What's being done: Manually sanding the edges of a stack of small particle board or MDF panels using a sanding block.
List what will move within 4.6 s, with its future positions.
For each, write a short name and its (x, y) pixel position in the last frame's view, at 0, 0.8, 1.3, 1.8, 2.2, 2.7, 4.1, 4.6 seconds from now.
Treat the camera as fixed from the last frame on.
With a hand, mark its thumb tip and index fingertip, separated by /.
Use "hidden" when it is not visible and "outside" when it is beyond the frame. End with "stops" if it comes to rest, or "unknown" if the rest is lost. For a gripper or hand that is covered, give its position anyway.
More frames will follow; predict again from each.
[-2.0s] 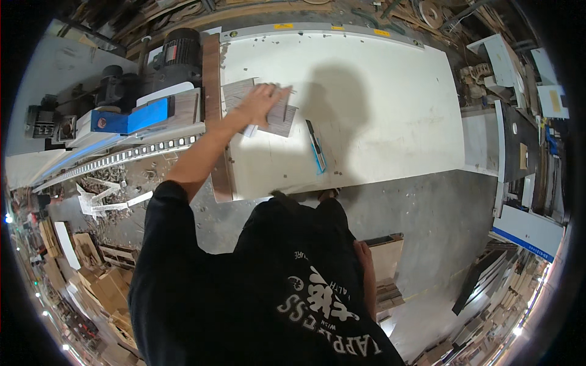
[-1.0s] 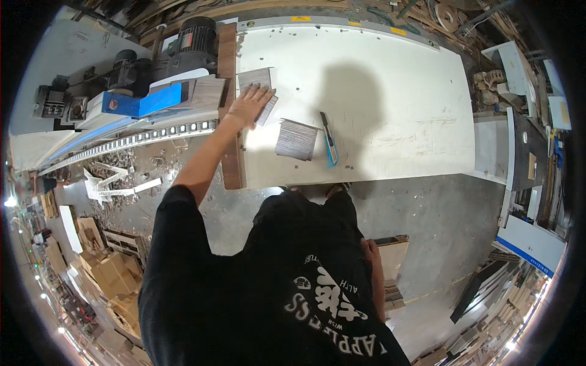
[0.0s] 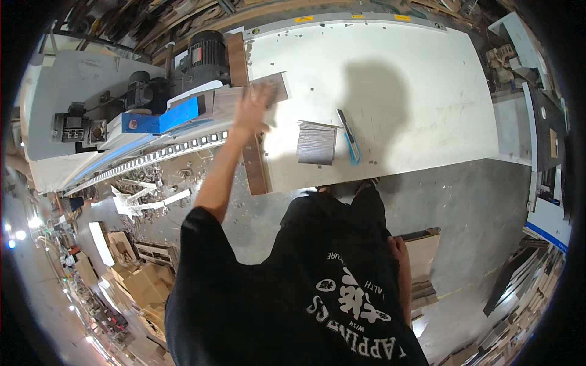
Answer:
small grey wood-grain panel: (270, 89) (290, 89) (318, 144) (318, 144) hidden hidden hidden hidden
small grey wood-grain panel: (226, 102) (226, 102) (226, 102) (219, 99) (320, 141) hidden hidden hidden
left hand: (270, 133)/(272, 86) (285, 110)/(287, 71) (308, 161)/(316, 111) (227, 117)/(223, 81) (319, 160)/(321, 118) (228, 119)/(220, 79) (288, 160)/(268, 132) (295, 160)/(275, 131)
right hand: (389, 237)/(391, 245) (387, 244)/(387, 249) (388, 237)/(389, 243) (388, 237)/(391, 244) (385, 239)/(386, 245) (386, 232)/(390, 239) (383, 181)/(407, 176) (317, 200)/(312, 178)

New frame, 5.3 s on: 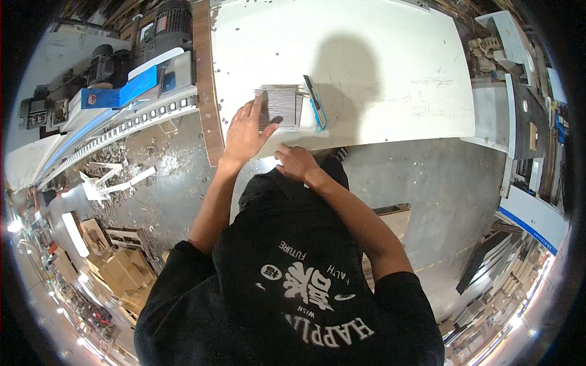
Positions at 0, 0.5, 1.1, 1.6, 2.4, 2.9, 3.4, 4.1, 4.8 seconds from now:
blue utility knife: (315, 103) (315, 103) (317, 107) (233, 104) (232, 112) stops
stack of small particle board panels: (278, 107) (278, 107) (278, 107) (278, 107) (290, 112) (327, 140) (343, 144) (321, 145) (310, 139)
left hand: (275, 126)/(258, 96) (267, 124)/(251, 102) (321, 127)/(306, 115) (239, 104)/(225, 104) (286, 111)/(274, 106) (327, 144)/(315, 146) (358, 152)/(319, 156) (340, 148)/(297, 166) (331, 150)/(290, 167)
right hand: (280, 167)/(280, 156) (305, 139)/(313, 124) (326, 137)/(326, 129) (271, 146)/(271, 150) (290, 118)/(288, 120) (330, 136)/(330, 122) (358, 145)/(327, 126) (340, 145)/(302, 121) (335, 130)/(304, 118)

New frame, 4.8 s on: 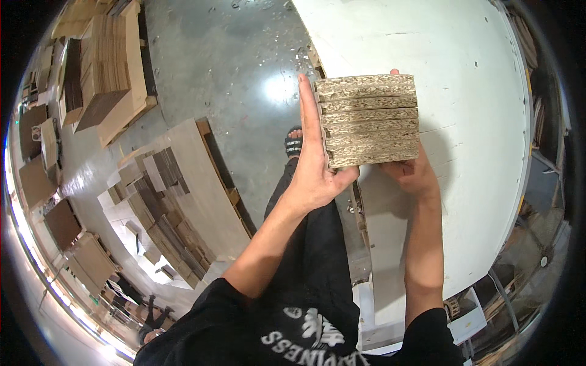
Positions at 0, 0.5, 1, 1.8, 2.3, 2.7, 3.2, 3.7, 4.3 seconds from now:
blue utility knife: outside outside outside outside outside (276, 92) (311, 85) (318, 115) (307, 130)
stack of small particle board panels: (368, 121) (373, 117) (376, 119) (360, 122) (360, 120) (357, 125) (356, 120) stops
left hand: (350, 164)/(300, 89) (343, 150)/(314, 73) (348, 153)/(333, 82) (334, 141)/(331, 88) (381, 3)/outside (268, 92)/(285, 67) (310, 71)/(310, 83) (305, 98)/(308, 88) (304, 118)/(306, 118)
right hand: (379, 163)/(390, 106) (385, 139)/(400, 76) (389, 141)/(401, 73) (361, 146)/(356, 74) (362, 149)/(352, 82) (348, 144)/(351, 78) (351, 144)/(344, 79) (345, 145)/(347, 72) (348, 133)/(351, 73)

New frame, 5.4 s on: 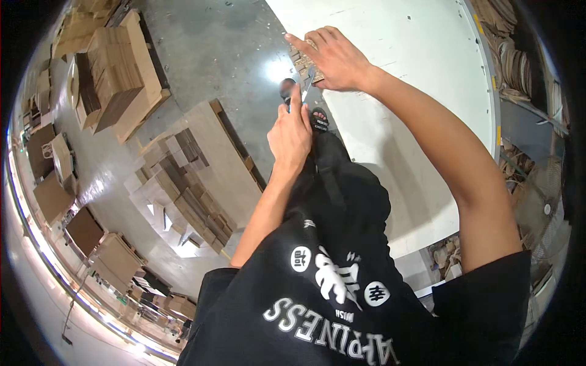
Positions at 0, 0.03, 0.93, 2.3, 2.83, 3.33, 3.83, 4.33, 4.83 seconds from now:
blue utility knife: (300, 101) (300, 100) (294, 86) (285, 68) (283, 61) (278, 88) (290, 101) (322, 114) (328, 121)
stack of small particle board panels: (309, 66) (309, 66) (308, 63) (311, 63) (309, 61) (310, 64) (322, 93) (355, 121) (368, 104)
left hand: (304, 107)/(295, 87) (304, 108)/(294, 87) (294, 95)/(284, 76) (291, 76)/(281, 63) (283, 67)/(273, 61) (293, 95)/(277, 83) (318, 128)/(286, 78) (340, 123)/(333, 129) (344, 88)/(337, 107)
right hand: (316, 76)/(289, 34) (315, 76)/(289, 35) (310, 76)/(288, 34) (311, 79)/(289, 34) (313, 79)/(290, 32) (313, 78)/(302, 37) (324, 110)/(308, 55) (354, 153)/(366, 104) (375, 120)/(370, 97)

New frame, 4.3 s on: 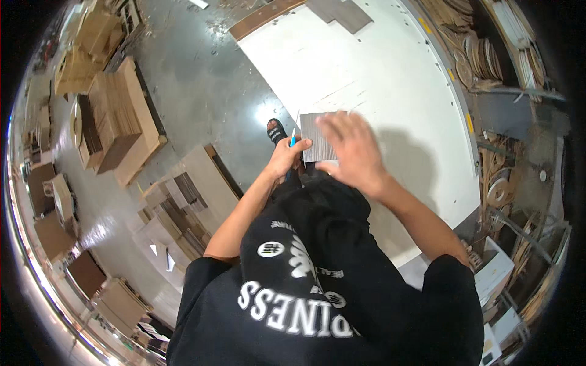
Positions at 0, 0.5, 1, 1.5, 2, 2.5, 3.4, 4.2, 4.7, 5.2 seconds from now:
blue utility knife: (294, 135) (299, 141) (283, 131) (313, 100) (328, 90) (319, 107) (318, 137) (317, 121) (320, 111) (318, 105)
stack of small particle board panels: (321, 136) (332, 121) stops
left hand: (310, 141)/(307, 148) (311, 112)/(308, 130) (280, 115)/(288, 118) (311, 86)/(316, 85) (328, 91)/(323, 91) (318, 95)/(320, 90) (316, 148)/(311, 128) (311, 134)/(312, 116) (313, 122)/(315, 104) (313, 116)/(314, 99)
right hand: (324, 163)/(323, 117) (342, 134)/(331, 114) (344, 137)/(344, 99) (329, 135)/(344, 94) (329, 134)/(342, 101) (329, 133)/(343, 101) (329, 134)/(345, 95) (328, 132)/(342, 92) stops

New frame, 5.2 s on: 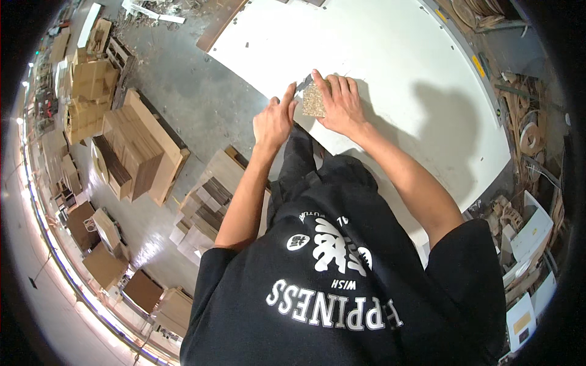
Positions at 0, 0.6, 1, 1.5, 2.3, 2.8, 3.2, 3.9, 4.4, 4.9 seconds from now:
blue utility knife: (299, 90) (296, 60) (296, 60) (296, 60) hidden hidden hidden hidden hidden hidden
stack of small particle board panels: (316, 99) (304, 103) (296, 113) (315, 115) (212, 255) (217, 268) (220, 236) (223, 220) (221, 216) (218, 220)
left hand: (296, 102)/(293, 84) (281, 96)/(273, 86) (258, 173)/(251, 168) (249, 194)/(240, 188) (219, 242)/(216, 227) (230, 250)/(233, 240) (238, 223)/(244, 219) (240, 210)/(243, 206) (238, 204)/(240, 202) (250, 208)/(259, 209)
right hand: (319, 114)/(315, 70) (322, 114)/(320, 75) (328, 109)/(323, 71) (327, 97)/(329, 59) (210, 225)/(219, 219) (223, 243)/(225, 234) (230, 221)/(229, 211) (224, 227)/(229, 222) (223, 229)/(227, 225) (219, 220)/(225, 216)

